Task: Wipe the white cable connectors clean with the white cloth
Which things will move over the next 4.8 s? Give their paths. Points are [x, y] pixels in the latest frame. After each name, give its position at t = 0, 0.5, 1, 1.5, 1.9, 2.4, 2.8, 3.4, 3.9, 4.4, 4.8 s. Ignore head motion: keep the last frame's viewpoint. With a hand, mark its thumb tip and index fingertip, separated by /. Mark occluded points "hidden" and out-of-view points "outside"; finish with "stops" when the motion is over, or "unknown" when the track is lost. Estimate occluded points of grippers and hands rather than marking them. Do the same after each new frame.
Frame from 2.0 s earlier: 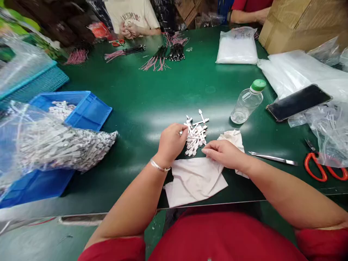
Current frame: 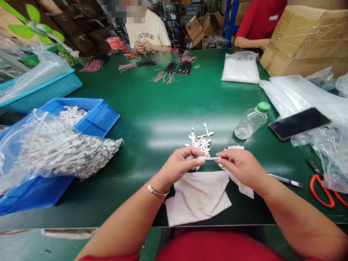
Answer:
left hand: [205, 161]/[204, 157] [199, 151]/[199, 163] [204, 153]/[201, 157] [213, 152]/[213, 156] [226, 162]/[214, 144] [14, 162]/[39, 162] [35, 144]/[32, 151] [175, 162]/[178, 161] [190, 153]/[190, 158] [208, 166]/[201, 164] [208, 166]/[204, 152]
right hand: [217, 159]/[213, 161] [217, 157]/[218, 169] [210, 162]/[212, 175] [203, 178]/[198, 170] [211, 168]/[210, 173] [202, 183]/[197, 174] [203, 182]/[198, 176] [206, 186]/[203, 188] [208, 184]/[211, 187] [206, 176]/[207, 170] [213, 163]/[212, 170]

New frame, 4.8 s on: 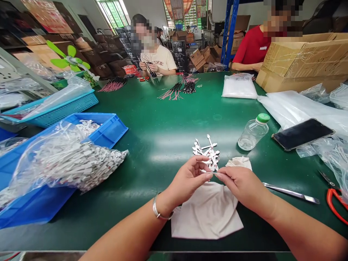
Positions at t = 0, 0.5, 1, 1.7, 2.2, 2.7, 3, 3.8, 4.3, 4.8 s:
short white cable connector: hidden hidden hidden [213, 161] [214, 168] [214, 167] [213, 168] [215, 170] [208, 180] [213, 178]
left hand: [213, 176]/[209, 162] [209, 170]/[210, 166] [205, 161]/[203, 173] [204, 177]/[207, 178] [208, 171]/[211, 164] [208, 173]/[209, 165] [208, 167]/[207, 171] [208, 171]/[208, 166] [208, 166]/[205, 172] [207, 180]/[208, 181]
right hand: [218, 174]/[218, 182] [219, 172]/[214, 170] [214, 175]/[219, 189] [217, 162]/[218, 166] [219, 168]/[218, 172] [220, 165]/[219, 168] [220, 171]/[217, 172] [226, 173]/[222, 172] [213, 187]/[210, 191] [218, 181]/[212, 180]

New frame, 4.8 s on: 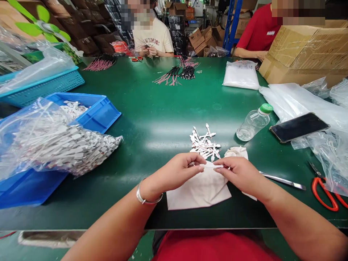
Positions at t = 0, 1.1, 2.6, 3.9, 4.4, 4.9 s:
crumpled white wiping cloth: [237, 154] [236, 168] [231, 158] [269, 157] [268, 107] [270, 139]
clear bottle with green cap: [253, 123] [253, 123] [253, 123] [253, 123] [250, 126] [272, 117]
short white cable connector: [211, 166] [209, 178] stops
left hand: [206, 167]/[206, 168] [196, 180]/[195, 178] [214, 168]/[211, 149] [218, 167]/[211, 173] [210, 162]/[206, 169] [203, 160]/[203, 164]
right hand: [216, 169]/[210, 168] [229, 162]/[236, 169] [244, 145]/[243, 146] [276, 130]/[276, 137] [258, 110]/[263, 106] [298, 110]/[283, 115]

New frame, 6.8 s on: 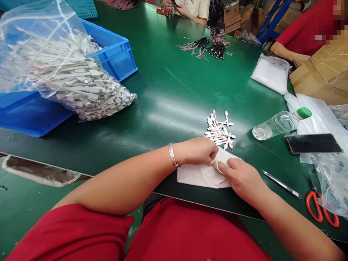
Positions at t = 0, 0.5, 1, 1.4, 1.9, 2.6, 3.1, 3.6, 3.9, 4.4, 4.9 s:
crumpled white wiping cloth: [220, 167] [222, 169] [255, 164] [266, 172] stops
short white cable connector: [214, 162] [215, 163] [219, 161] [222, 159] [220, 157] hidden hidden hidden hidden hidden hidden
short white cable connector: hidden hidden hidden hidden [224, 115] [232, 136] [238, 147] [233, 147] [212, 142] hidden hidden
left hand: [209, 163]/[209, 163] [210, 165]/[211, 164] [208, 165]/[213, 168] [220, 159]/[218, 162] [231, 150]/[230, 147] [234, 142]/[231, 126] [234, 147]/[232, 144] [234, 138]/[222, 145] [223, 126]/[216, 134] [211, 143]/[207, 142] [212, 139]/[210, 141]
right hand: [231, 170]/[218, 166] [232, 173]/[219, 168] [249, 168]/[254, 161] [223, 170]/[219, 167] [220, 118]/[222, 123] [234, 137]/[237, 144] [242, 152]/[239, 147] [239, 150]/[239, 163] [225, 165]/[219, 172] [223, 168]/[221, 172] [224, 168]/[222, 172]

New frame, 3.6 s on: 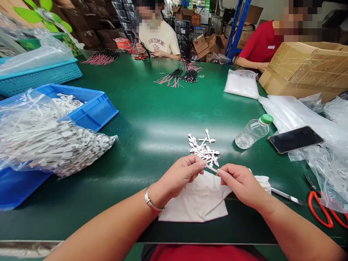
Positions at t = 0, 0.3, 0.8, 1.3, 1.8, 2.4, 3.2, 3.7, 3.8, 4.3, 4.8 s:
short white cable connector: [211, 169] [188, 171] hidden hidden hidden hidden hidden hidden hidden hidden hidden
short white cable connector: hidden hidden hidden hidden [207, 165] [210, 170] [185, 183] hidden hidden hidden hidden
left hand: [208, 161]/[200, 170] [196, 151]/[191, 160] [193, 168]/[189, 167] [193, 163]/[192, 166] [203, 167]/[201, 168] [206, 162]/[198, 170] [203, 155]/[196, 166] [200, 168]/[200, 165] [199, 168]/[199, 167] [205, 167]/[203, 167] [207, 162]/[199, 168]
right hand: [218, 171]/[222, 184] [206, 191]/[204, 199] [209, 192]/[210, 197] [210, 193]/[210, 196] [219, 172]/[214, 159] [218, 173]/[220, 186] [208, 190]/[207, 200] [206, 198]/[201, 196] [206, 199]/[201, 198] [221, 170]/[215, 165] [216, 174]/[217, 185]

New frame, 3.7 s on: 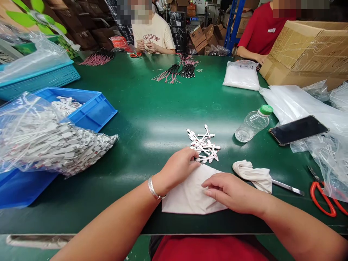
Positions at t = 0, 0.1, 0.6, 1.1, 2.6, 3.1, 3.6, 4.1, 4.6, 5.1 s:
short white cable connector: hidden hidden hidden hidden [208, 160] [213, 166] [209, 164] [209, 165] [210, 165] [211, 162]
left hand: [199, 163]/[199, 161] [199, 163]/[199, 163] [203, 162]/[201, 162] [205, 157]/[198, 163] [199, 162]/[197, 165] [203, 165]/[201, 168] [202, 164]/[201, 168] [202, 164]/[201, 167] [202, 165]/[201, 168] [202, 164]/[203, 162]
right hand: [205, 192]/[201, 190] [205, 192]/[201, 191] [220, 164]/[214, 159] [215, 168]/[216, 178] [218, 157]/[213, 158] [224, 152]/[218, 169] [218, 165]/[211, 162] [218, 169]/[213, 166] [218, 169]/[213, 164] [217, 167]/[213, 160]

